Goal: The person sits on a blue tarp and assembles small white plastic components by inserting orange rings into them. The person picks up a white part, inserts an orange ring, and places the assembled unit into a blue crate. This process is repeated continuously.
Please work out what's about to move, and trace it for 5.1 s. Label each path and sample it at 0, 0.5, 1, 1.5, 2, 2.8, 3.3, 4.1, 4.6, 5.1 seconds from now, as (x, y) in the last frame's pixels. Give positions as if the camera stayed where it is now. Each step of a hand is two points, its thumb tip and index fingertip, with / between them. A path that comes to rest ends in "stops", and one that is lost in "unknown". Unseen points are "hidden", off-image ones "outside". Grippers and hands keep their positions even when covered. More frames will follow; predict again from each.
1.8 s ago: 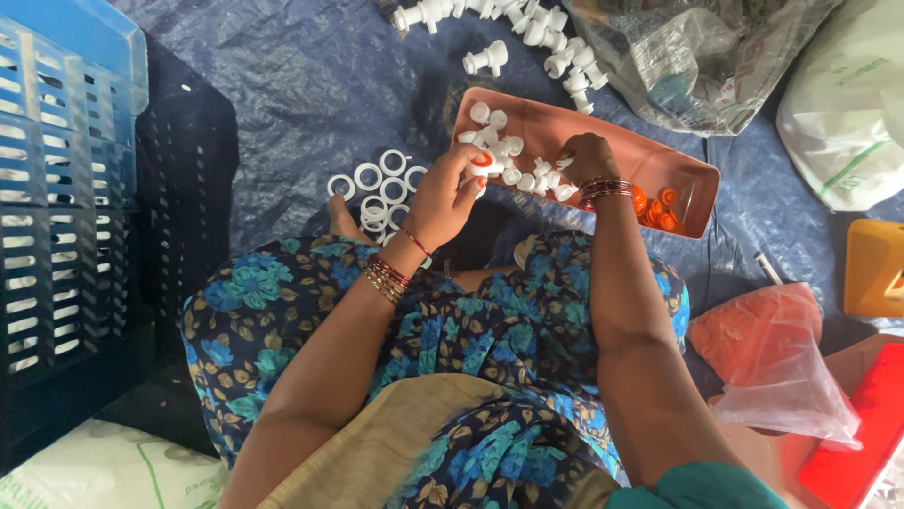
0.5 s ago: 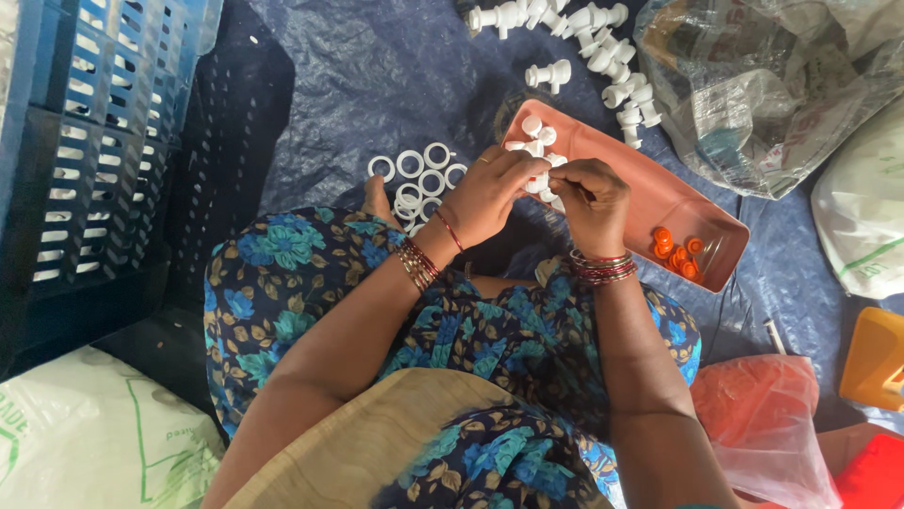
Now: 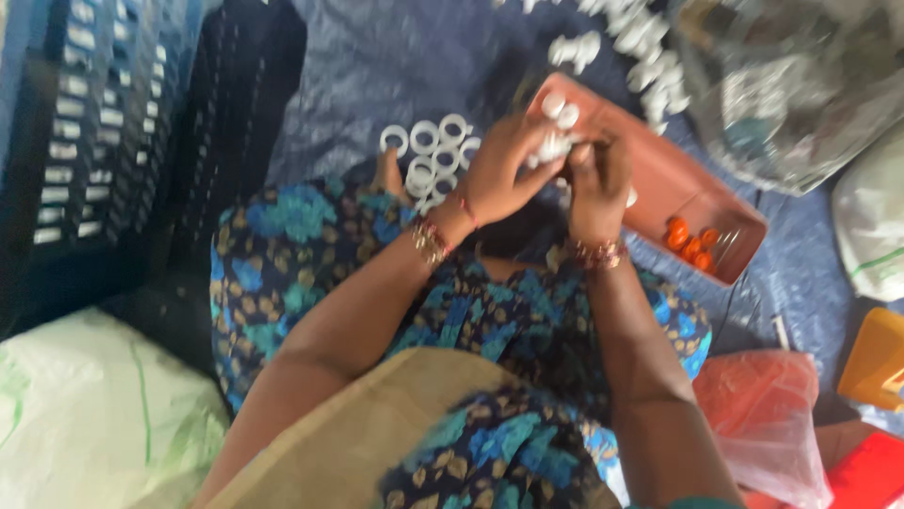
white plastic tap body: (545, 150) (516, 117) (532, 152) (536, 155) (538, 156) (542, 155) (529, 164) (541, 168) (537, 157) (558, 93)
small white plastic spindle: (568, 143) (536, 108) hidden hidden hidden hidden hidden hidden hidden hidden
left hand: (553, 162)/(558, 128) (536, 123)/(531, 103) (544, 163)/(543, 129) (546, 170)/(545, 134) (539, 171)/(543, 132) (547, 170)/(543, 136) (535, 167)/(541, 134) (534, 184)/(548, 150) (542, 175)/(546, 138) (548, 130)/(512, 92)
right hand: (564, 156)/(567, 144) (482, 195)/(481, 173) (563, 158)/(575, 126) (563, 165)/(568, 150) (546, 180)/(559, 136) (566, 168)/(577, 107) (545, 166)/(556, 121) (559, 138)/(555, 139) (558, 144)/(552, 137) (583, 61)/(589, 61)

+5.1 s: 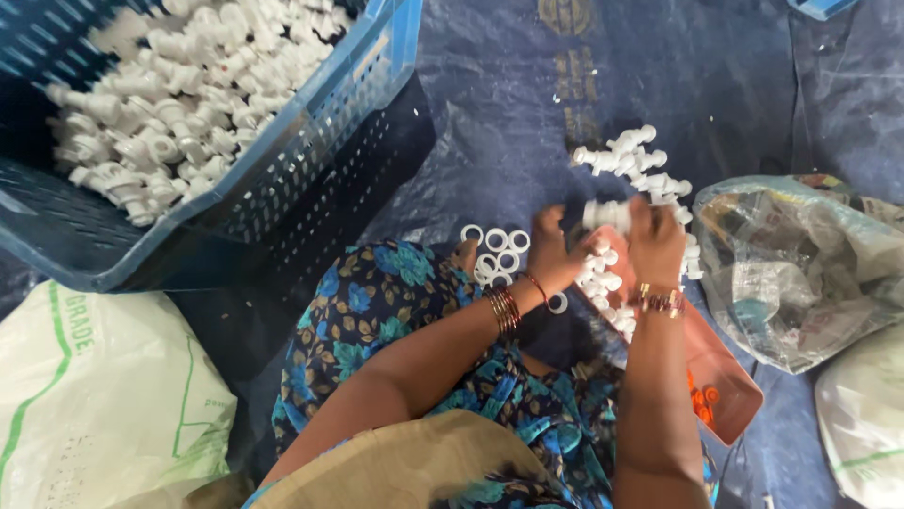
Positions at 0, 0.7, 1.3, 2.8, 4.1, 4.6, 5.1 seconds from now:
white plastic tap body: (597, 160) (580, 154) (570, 238) (582, 264) (580, 263) (577, 254) (584, 260)
orange rubber insert: hidden hidden hidden (612, 258) (592, 263) (584, 251) (592, 257)
left hand: (587, 242)/(563, 209) (559, 219)/(542, 206) (587, 227)/(582, 230) (593, 279)/(594, 249) (582, 273)/(598, 247) (598, 271)/(594, 245) (604, 274)/(598, 256)
right hand: (631, 197)/(631, 198) (568, 175)/(563, 163) (719, 349)/(724, 347) (618, 266)/(621, 258) (601, 266)/(603, 259) (675, 276)/(677, 272) (633, 321)/(639, 317)

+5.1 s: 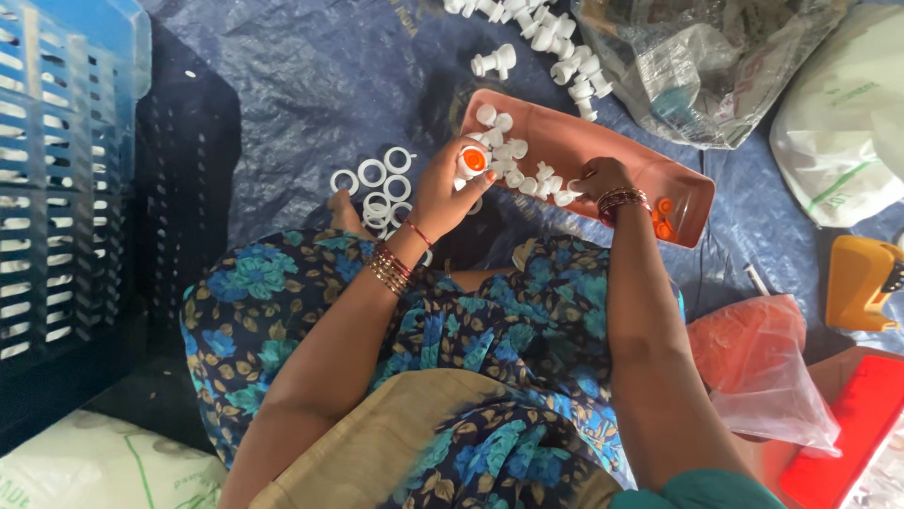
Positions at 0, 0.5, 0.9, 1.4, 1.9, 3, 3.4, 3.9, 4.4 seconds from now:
white plastic tap body: (470, 163) (474, 164) (462, 163) (465, 171) (466, 173) (464, 167) (441, 154) (444, 151) (463, 166)
small white plastic spindle: (576, 185) (509, 152) (478, 168) (483, 170) (480, 168) (481, 159) (461, 150) (467, 145) hidden
white plastic ring nut: hidden hidden hidden hidden hidden hidden (460, 204) (478, 192) (482, 163)
left hand: (493, 173)/(481, 153) (493, 179)/(479, 146) (472, 178)/(467, 150) (465, 184)/(463, 158) (467, 184)/(462, 156) (477, 187)/(470, 144) (454, 156)/(454, 140) (455, 151)/(454, 140) (478, 177)/(465, 143)
right hand: (576, 183)/(582, 176) (517, 160)/(519, 143) (482, 180)/(484, 163) (484, 179)/(485, 161) (485, 170)/(486, 162) (482, 162)/(485, 154) (460, 207)/(453, 183) (473, 198)/(471, 178) (487, 183)/(480, 146)

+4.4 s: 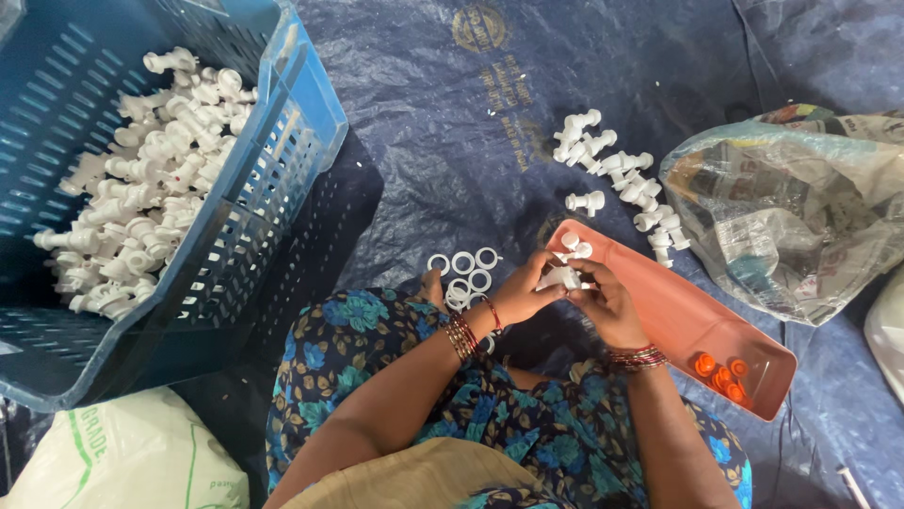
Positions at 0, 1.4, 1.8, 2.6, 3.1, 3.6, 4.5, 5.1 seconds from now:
bunch of white plastic tap bodies: (627, 173) (627, 173) (627, 173) (627, 173) (627, 173) (627, 173) (583, 147) (564, 153)
left hand: (564, 290)/(558, 261) (567, 293)/(560, 267) (566, 297)/(560, 274) (557, 297)/(557, 272) (552, 303)/(553, 282) (552, 299)/(553, 280) (540, 250)/(511, 225) (542, 254)/(515, 229)
right hand: (573, 294)/(572, 264) (572, 298)/(583, 251) (572, 291)/(577, 273) (565, 290)/(562, 282) (561, 294)/(561, 288) (564, 290)/(562, 280) (587, 161)/(624, 136) (548, 166)/(576, 149)

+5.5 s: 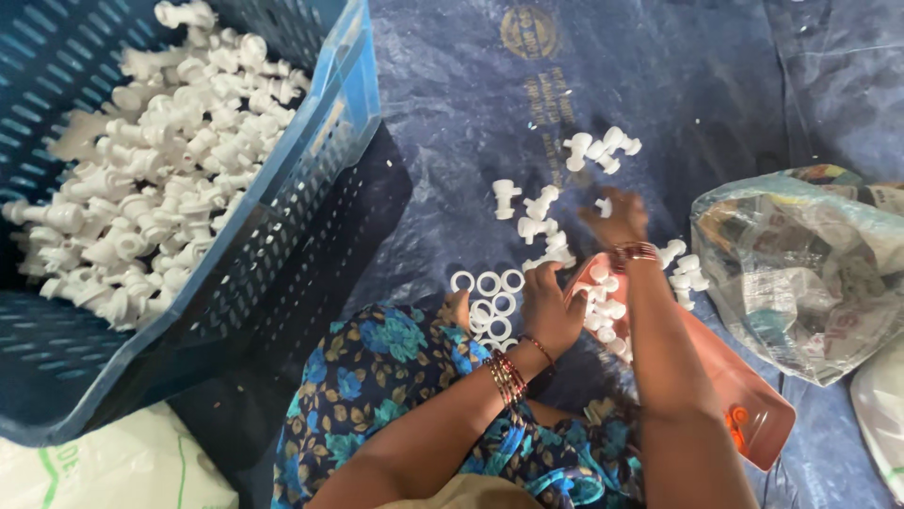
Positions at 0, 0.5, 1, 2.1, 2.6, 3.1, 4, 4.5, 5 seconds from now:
white plastic tap body: hidden hidden hidden hidden hidden (552, 285) (556, 331) (531, 306) (553, 354)
bunch of white plastic tap bodies: (572, 205) (568, 200) (568, 200) (568, 200) (554, 200) (555, 254) (588, 276) stops
left hand: (583, 294)/(558, 263) (583, 299)/(559, 267) (588, 298)/(563, 265) (576, 292)/(552, 266) (576, 286)/(552, 260) (581, 292)/(547, 266) (579, 350)/(570, 330) (556, 315)/(544, 301) (575, 361)/(565, 338)
right hand: (584, 216)/(607, 192) (632, 243)/(670, 241) (645, 234)/(684, 224) (632, 151)/(669, 157) (566, 152)/(573, 147) (610, 234)/(612, 231) (563, 449)/(581, 432) (554, 506)/(561, 479) (810, 422)/(797, 412)

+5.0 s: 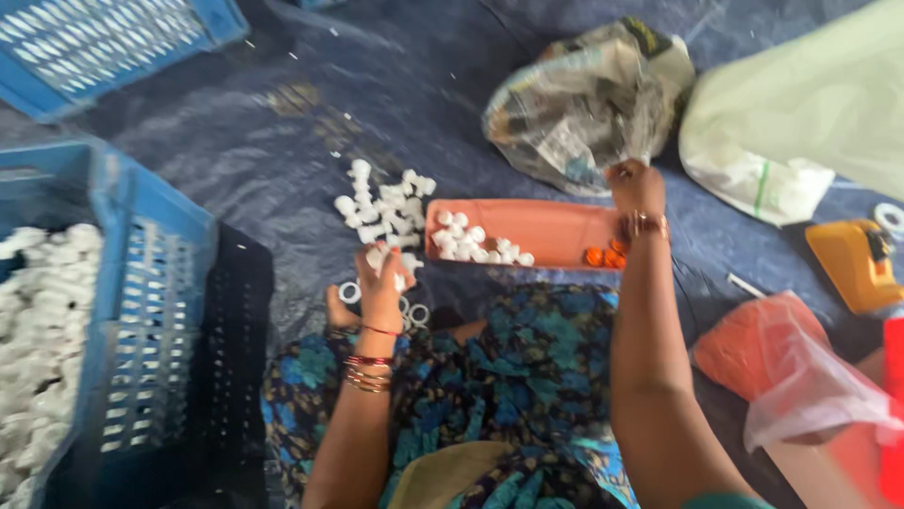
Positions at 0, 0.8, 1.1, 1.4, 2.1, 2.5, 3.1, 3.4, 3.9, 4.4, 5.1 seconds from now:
white plastic tap body: (380, 263) (391, 239) (414, 241) (421, 241) (434, 245) (437, 246) (440, 246) (434, 244) (436, 250) (441, 259) (437, 246)
orange rubber insert: hidden hidden hidden (560, 219) (453, 236) (443, 244) (444, 242) (433, 242) (436, 245) (439, 260) (437, 243)
left hand: (394, 255)/(385, 247) (408, 235)/(392, 225) (431, 241)/(414, 227) (439, 242)/(423, 228) (445, 251)/(430, 231) (438, 255)/(437, 229) (448, 254)/(440, 230) (438, 242)/(437, 234) (436, 243)/(442, 240) (437, 248)/(444, 251) (452, 251)/(440, 237)
right hand: (623, 170)/(613, 170) (586, 235)/(596, 233) (559, 221)/(572, 215) (558, 215)/(563, 216) (462, 233)/(456, 225) (452, 237)/(453, 229) (452, 241)/(449, 233) (508, 196)/(510, 191) (486, 228)/(482, 221) (486, 227)/(486, 225) (486, 219)/(488, 205)

